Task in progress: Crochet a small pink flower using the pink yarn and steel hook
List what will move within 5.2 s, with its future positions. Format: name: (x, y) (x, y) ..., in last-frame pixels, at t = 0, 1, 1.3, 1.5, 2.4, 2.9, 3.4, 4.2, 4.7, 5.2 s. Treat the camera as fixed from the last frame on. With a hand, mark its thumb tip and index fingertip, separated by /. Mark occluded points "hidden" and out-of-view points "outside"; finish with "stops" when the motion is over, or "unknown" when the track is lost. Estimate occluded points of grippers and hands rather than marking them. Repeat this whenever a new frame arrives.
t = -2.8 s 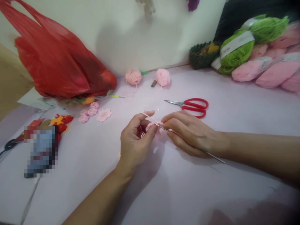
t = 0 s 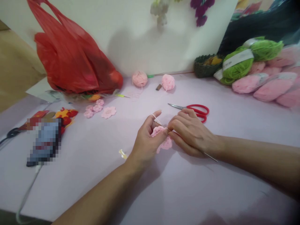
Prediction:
pink crochet flower in progress: (163, 138) (152, 140) (150, 141) (148, 141) (161, 140) (160, 141) (163, 138) (148, 137) (161, 141) (159, 140)
steel crochet hook: (185, 141) (192, 143) (193, 143) (193, 142) (192, 137) (190, 139) (183, 137) (193, 140) (191, 140) (190, 138)
left hand: (170, 127)/(160, 112) (160, 133)/(157, 115) (159, 134)/(158, 117) (157, 133)/(158, 118) (169, 134)/(168, 118) (167, 133)/(153, 106) (170, 128)/(156, 112) (156, 129)/(156, 113) (168, 133)/(165, 113) (169, 133)/(161, 111)
right hand: (171, 133)/(172, 136) (176, 141)/(172, 139) (176, 141)/(172, 139) (177, 141)/(172, 139) (176, 133)/(172, 136) (174, 134)/(170, 137) (170, 129)/(172, 130) (178, 136)/(175, 137) stops

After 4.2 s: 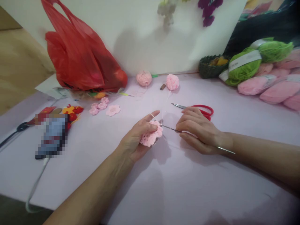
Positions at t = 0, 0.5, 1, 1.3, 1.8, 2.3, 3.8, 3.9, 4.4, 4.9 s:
pink crochet flower in progress: (152, 134) (165, 139) (163, 138) (161, 136) (158, 134) (166, 141) stops
steel crochet hook: (197, 139) (195, 139) (194, 137) (194, 136) (204, 139) (187, 141) (190, 140) (189, 140) (190, 129) (191, 124)
left hand: (161, 127)/(160, 112) (173, 131)/(169, 112) (173, 132)/(166, 110) (170, 130)/(164, 110) (166, 127)/(162, 113) (174, 133)/(170, 117) (173, 134)/(172, 119) (173, 134)/(172, 120) (172, 133)/(173, 122) (170, 133)/(171, 121)
right hand: (182, 135)/(179, 135) (180, 136)/(177, 135) (181, 134)/(178, 134) (182, 131)/(179, 133) (187, 128)/(177, 128) (175, 136)/(173, 131) (178, 136)/(178, 137) (178, 136)/(180, 137) (182, 129)/(180, 131) (174, 129)/(177, 134)

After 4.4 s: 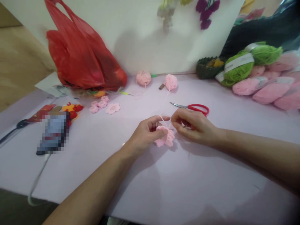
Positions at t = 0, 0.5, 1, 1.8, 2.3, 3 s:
pink crochet flower in progress: (165, 137) (165, 136) (163, 134) (169, 133) (164, 137) (165, 143)
steel crochet hook: (187, 126) (187, 121) (178, 114) (185, 117) (182, 125) (180, 132)
left hand: (169, 129)/(171, 119) (167, 130)/(169, 119) (166, 130)/(169, 120) (173, 140)/(172, 129) (171, 132)/(169, 133) (169, 138)/(169, 137)
right hand: (179, 126)/(177, 127) (171, 126)/(174, 131) (172, 122)/(181, 129) (175, 109)/(178, 119) (171, 120)/(178, 128) (168, 126)/(177, 133)

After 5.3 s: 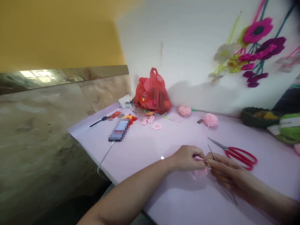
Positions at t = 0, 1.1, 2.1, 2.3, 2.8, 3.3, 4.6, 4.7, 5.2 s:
pink crochet flower in progress: (200, 168) (202, 166) (196, 157) (196, 155) (197, 149) (193, 145) (192, 147) (193, 148) (192, 151)
steel crochet hook: (223, 175) (222, 168) (225, 159) (223, 170) stops
red-handled scissors: (233, 153) (233, 153) (233, 153) (233, 153) (232, 149) (223, 145) (232, 164) (232, 164) (232, 161)
left hand: (202, 166)/(204, 165) (204, 162)/(200, 163) (204, 152)/(198, 153) (203, 149)/(197, 151) (201, 145)/(196, 147) (196, 140)/(192, 142) (197, 140)/(193, 141) (198, 141)/(193, 143) (200, 146)/(194, 147)
right hand: (208, 161)/(210, 168) (209, 156)/(212, 163) (214, 145)/(207, 145) (218, 150)/(210, 140) (234, 151)/(233, 151) (231, 152)/(222, 136) (225, 172)/(214, 165) (224, 172)/(213, 165) (223, 169)/(215, 163)

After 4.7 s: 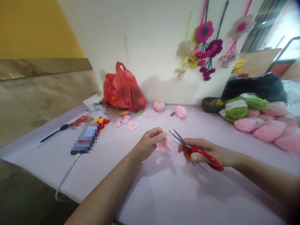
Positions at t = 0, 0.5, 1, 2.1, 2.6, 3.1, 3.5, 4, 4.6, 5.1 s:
pink crochet flower in progress: (164, 144) (164, 147) (168, 154) (174, 155) (175, 148) (182, 152) (182, 151) (179, 153) (176, 153) (176, 159)
red-handled scissors: (195, 151) (194, 148) (192, 152) (201, 136) stops
left hand: (167, 136)/(164, 138) (169, 140)/(165, 141) (174, 148)/(171, 150) (179, 148)/(177, 135) (176, 142)/(174, 132) (147, 121)/(147, 122) (148, 125)/(148, 125) (181, 148)/(177, 140) (180, 148)/(178, 152) (181, 156)/(181, 159)
right hand: (189, 159)/(182, 154) (188, 156)/(183, 153) (189, 163)/(183, 157) (177, 148)/(177, 148) (181, 141)/(182, 145) (182, 141)/(185, 144) (183, 139)/(185, 142) (181, 140)/(184, 145) (183, 143)/(184, 145) (179, 149)/(182, 152)

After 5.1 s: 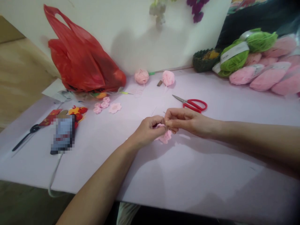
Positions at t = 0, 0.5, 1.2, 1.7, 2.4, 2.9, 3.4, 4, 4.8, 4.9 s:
pink crochet flower in progress: (164, 134) (161, 126) (162, 122) (162, 117) (161, 118) (161, 121) (161, 122) (159, 123) stops
left hand: (169, 129)/(170, 132) (165, 119)/(162, 122) (137, 114)/(136, 110) (127, 105)/(126, 102) (155, 109)/(162, 112) (163, 119)/(162, 114) (162, 120)/(165, 115) (163, 122)/(164, 119) (159, 122)/(160, 118) (159, 122)/(160, 118)
right hand: (165, 124)/(170, 126) (165, 122)/(167, 121) (166, 119)/(171, 121) (169, 115)/(171, 117) (172, 126)/(169, 125) (171, 122)/(165, 119) (171, 126)/(167, 128) (171, 127)/(166, 128) (170, 129)/(169, 132) (170, 129)/(169, 133)

